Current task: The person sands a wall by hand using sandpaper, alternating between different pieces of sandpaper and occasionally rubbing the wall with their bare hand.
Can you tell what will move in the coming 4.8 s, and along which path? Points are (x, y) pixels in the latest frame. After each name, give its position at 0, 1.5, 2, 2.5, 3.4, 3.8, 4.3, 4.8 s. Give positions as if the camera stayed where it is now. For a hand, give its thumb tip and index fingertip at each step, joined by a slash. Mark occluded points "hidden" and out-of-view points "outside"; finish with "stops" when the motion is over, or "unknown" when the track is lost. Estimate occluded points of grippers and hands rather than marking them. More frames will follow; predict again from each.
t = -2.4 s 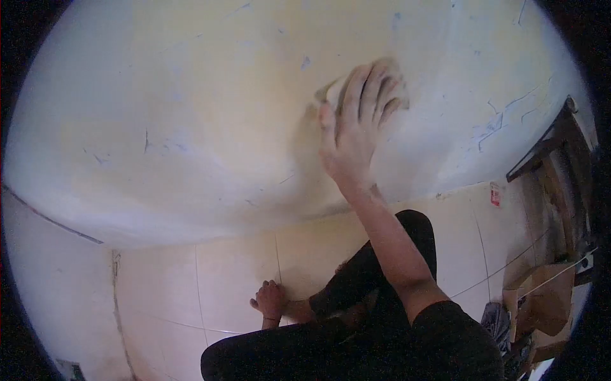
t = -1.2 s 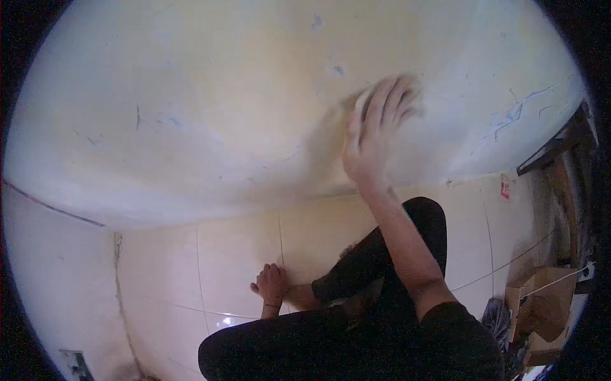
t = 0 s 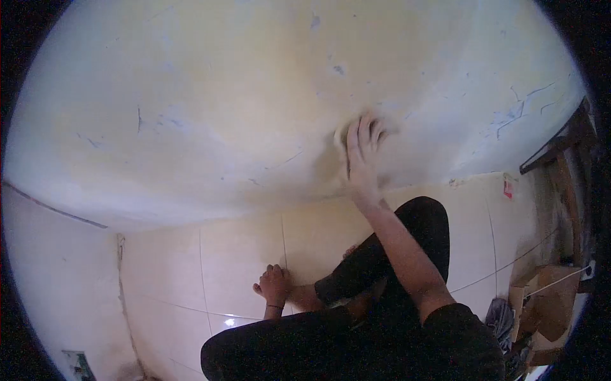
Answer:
maroon sandpaper with pale printed backing: (366, 135) (356, 143) (293, 183) (319, 180) (332, 166) (293, 172) (297, 210) (219, 197)
left hand: (283, 272)/(277, 274) (283, 272)/(277, 275) (284, 271)/(278, 274) (283, 271)/(278, 275) (262, 267)/(262, 271) (188, 296)/(193, 297) (295, 242)/(284, 230) (217, 219)/(202, 215)
right hand: (341, 149)/(355, 120) (340, 162)/(337, 131) (312, 172)/(299, 167) (325, 179)/(307, 171) (351, 159)/(325, 162) (304, 193)/(307, 181) (311, 215)/(315, 206) (297, 212)/(298, 198)

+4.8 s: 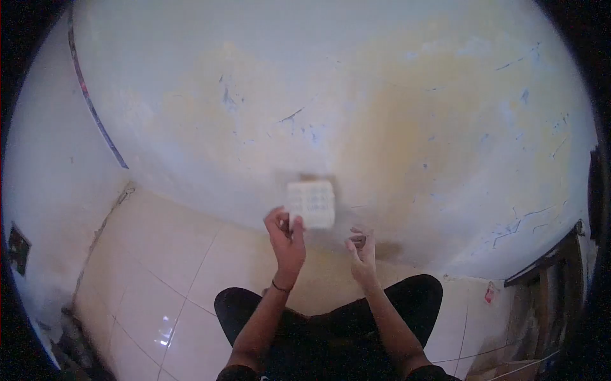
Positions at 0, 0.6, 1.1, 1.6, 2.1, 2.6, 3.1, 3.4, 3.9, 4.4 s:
maroon sandpaper with pale printed backing: (311, 204) (310, 146) (295, 112) (298, 124) (299, 150) (298, 136) (305, 131) (305, 95) (310, 119) (312, 144)
left hand: (299, 218)/(287, 210) (306, 155)/(311, 137) (328, 132)/(303, 103) (325, 145)/(306, 115) (323, 165)/(306, 136) (325, 152)/(307, 124) (333, 151)/(315, 121) (338, 121)/(315, 87) (339, 144)/(320, 112) (339, 163)/(323, 133)
right hand: (349, 243)/(354, 233) (323, 271)/(323, 263) (322, 274)/(321, 265) (317, 280)/(316, 273) (317, 284)/(316, 278) (319, 264)/(324, 267) (319, 271)/(322, 268) stops

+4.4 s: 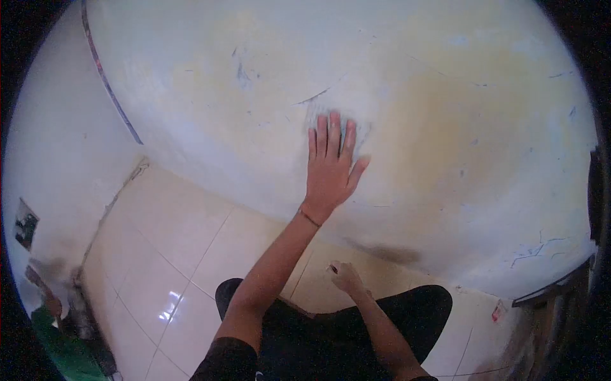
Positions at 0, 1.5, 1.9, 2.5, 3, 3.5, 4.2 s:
maroon sandpaper with pale printed backing: (335, 132) (375, 117) (408, 56) (450, 81) (461, 83) (445, 131) (478, 22)
left hand: (365, 158)/(349, 120) (406, 156)/(388, 115) (448, 111)/(428, 56) (476, 138)/(463, 85) (484, 134)/(474, 83) (466, 168)/(460, 125) (501, 74)/(492, 21)

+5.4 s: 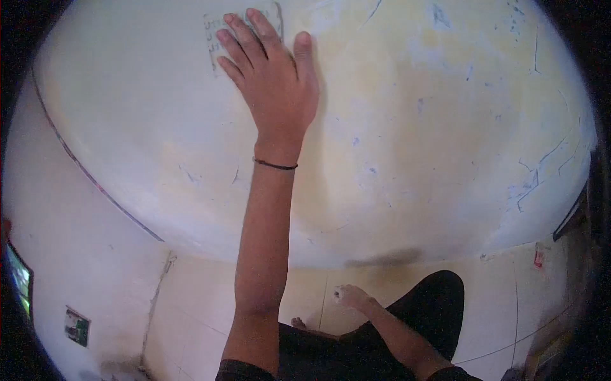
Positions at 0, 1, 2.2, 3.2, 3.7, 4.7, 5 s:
maroon sandpaper with pale printed backing: (244, 40) (271, 56) hidden (274, 109) (270, 107) (270, 104) (268, 101)
left hand: (313, 51)/(260, 24) (328, 76)/(284, 41) unknown

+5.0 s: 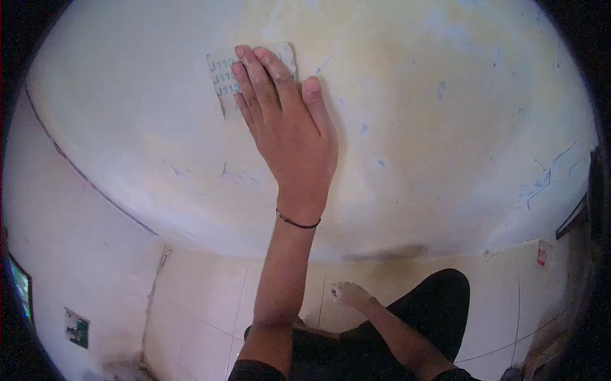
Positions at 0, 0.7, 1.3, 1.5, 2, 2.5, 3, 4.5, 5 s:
maroon sandpaper with pale printed backing: (254, 79) (273, 121) (277, 136) (262, 141) (197, 129) (198, 136) (202, 207) (235, 236) (296, 290)
left hand: (313, 82)/(266, 51) (322, 140)/(287, 103) (318, 168)/(301, 135) (306, 169)/(280, 139) (248, 125)/(208, 112) (256, 154)/(222, 134) (195, 224)/(210, 214) (231, 240)/(233, 234) (282, 288)/(290, 287)
right hand: (333, 295)/(336, 292) (333, 297)/(337, 295) (332, 300)/(337, 298) (329, 301)/(333, 298) (326, 296)/(332, 292) (330, 299)/(333, 293) (337, 302)/(341, 298) (331, 304)/(337, 299) (303, 293)/(304, 285)

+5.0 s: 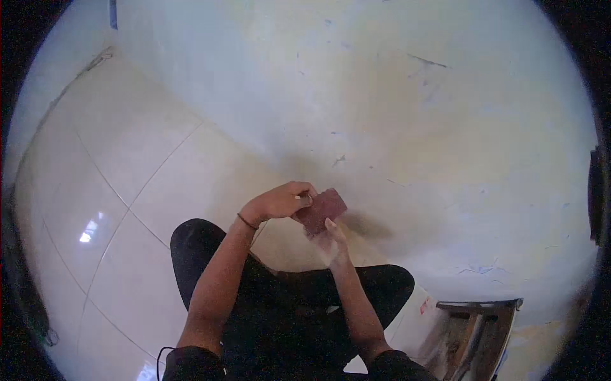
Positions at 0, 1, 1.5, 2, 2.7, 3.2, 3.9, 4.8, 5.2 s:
maroon sandpaper with pale printed backing: (322, 211) (322, 169) (322, 150) (316, 108) (484, 138) (522, 169) (491, 209) (519, 192) (515, 205)
left hand: (315, 200)/(315, 202) (151, 149)/(155, 141) (150, 147)/(156, 141) (156, 142)/(161, 136) (189, 134)/(196, 132) (201, 138)/(205, 136) (207, 141)/(209, 141) (212, 143)/(213, 142) (213, 143)/(214, 143)
right hand: (335, 219)/(322, 207) (342, 70)/(333, 39) (313, 172)/(307, 149) (311, 136)/(302, 108) (454, 148)/(479, 124) (498, 165)/(524, 156) (476, 192)/(498, 200) (500, 182)/(519, 185) (502, 193)/(516, 200)

